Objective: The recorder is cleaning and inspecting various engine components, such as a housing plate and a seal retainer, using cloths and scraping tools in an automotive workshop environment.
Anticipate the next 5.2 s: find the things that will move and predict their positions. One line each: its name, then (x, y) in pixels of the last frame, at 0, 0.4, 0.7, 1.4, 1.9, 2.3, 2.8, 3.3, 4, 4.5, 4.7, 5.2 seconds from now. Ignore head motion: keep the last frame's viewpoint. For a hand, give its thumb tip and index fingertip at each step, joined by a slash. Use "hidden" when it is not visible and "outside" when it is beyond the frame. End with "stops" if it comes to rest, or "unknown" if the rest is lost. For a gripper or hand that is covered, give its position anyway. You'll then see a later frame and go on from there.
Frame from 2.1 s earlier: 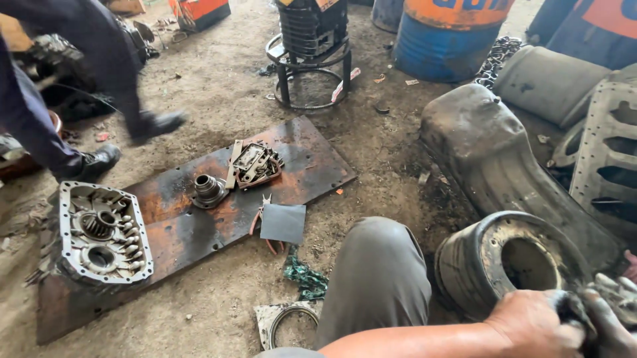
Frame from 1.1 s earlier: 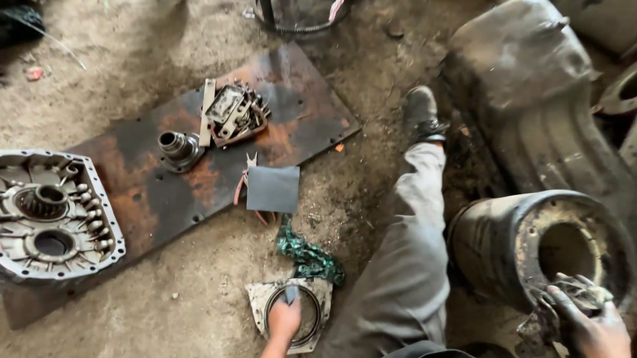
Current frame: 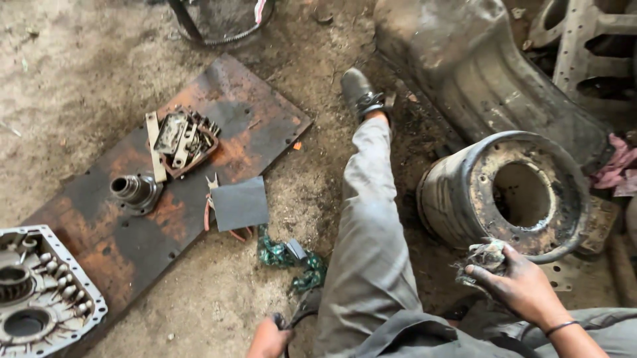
metal seal retainer: (299, 313) (270, 227) (353, 129) (524, 180) (517, 185) (517, 185) (517, 185) (518, 181) (519, 184) (520, 185) (520, 180) (529, 180)
green patterned cloth: (291, 261) (287, 204) (379, 67) (531, 241) (545, 241) (545, 241) (517, 230) (485, 248) (496, 243) (469, 229) (464, 219) (475, 223)
dirty grey rag: (483, 261) (480, 262) (474, 264) (477, 271) (465, 277) (461, 290) (557, 255) (560, 208) (550, 222) (538, 232) (528, 238) (509, 273)
left hand: (291, 330)/(283, 325) (278, 255)/(267, 238) (372, 184)/(368, 149) (535, 207)/(537, 207) (538, 223)/(560, 211) (505, 250)/(504, 250) (488, 227)/(476, 210) (457, 254)/(457, 249) (471, 204)/(454, 203) (459, 176)/(450, 181) (461, 157)/(455, 161) (471, 165)/(458, 168)
right hand: (469, 268)/(486, 248) (467, 268)/(486, 244) (464, 273)/(480, 241) (472, 286)/(480, 259) (463, 291)/(471, 274) (475, 310)/(479, 307) (548, 256)/(568, 246) (548, 200)/(571, 197) (562, 199)/(568, 209) (538, 207)/(556, 235) (526, 215)/(546, 235) (512, 253)/(550, 248)

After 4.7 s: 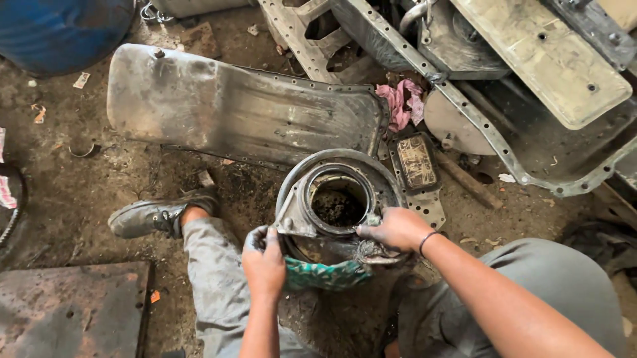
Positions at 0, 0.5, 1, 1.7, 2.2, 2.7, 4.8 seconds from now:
green patterned cloth: (323, 274) (333, 271) (315, 300) (290, 255) (296, 250) (324, 312) hidden
dirty grey rag: (378, 247) (382, 304) (389, 267) (390, 253) (391, 277) (380, 341) hidden
left hand: (274, 230)/(275, 233) (286, 231)/(283, 236) (370, 299)/(368, 293) (279, 227)/(275, 229) (286, 219)/(284, 220) (307, 290)/(317, 288) outside
right hand: (360, 234)/(390, 226) (371, 283)/(395, 246) (376, 247)/(392, 219) (374, 229)/(389, 220) (378, 259)/(391, 218) (371, 316)/(373, 284) unknown

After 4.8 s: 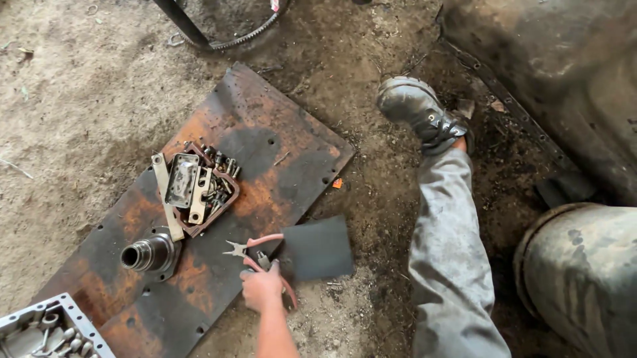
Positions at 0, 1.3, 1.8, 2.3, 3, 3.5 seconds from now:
red-handled pliers: (255, 256) hidden outside outside outside outside

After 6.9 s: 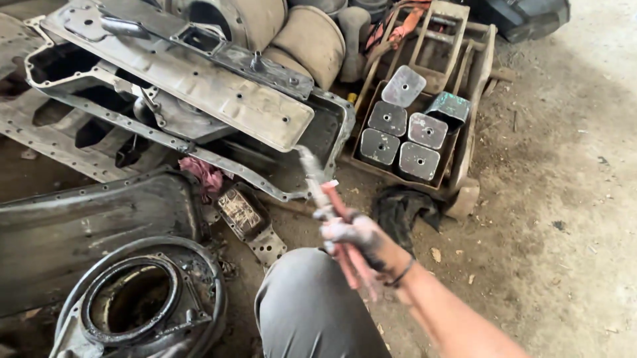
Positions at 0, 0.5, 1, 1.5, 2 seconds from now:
red-handled pliers: (340, 229) (379, 262) (215, 326) (40, 276) (137, 239)
metal scraper blade: (310, 164) (347, 207) (43, 252) outside (74, 208)
right hand: (328, 232)/(317, 219) (375, 265)/(363, 258) (192, 349)/(139, 290) (13, 290)/(30, 282) (117, 240)/(131, 240)

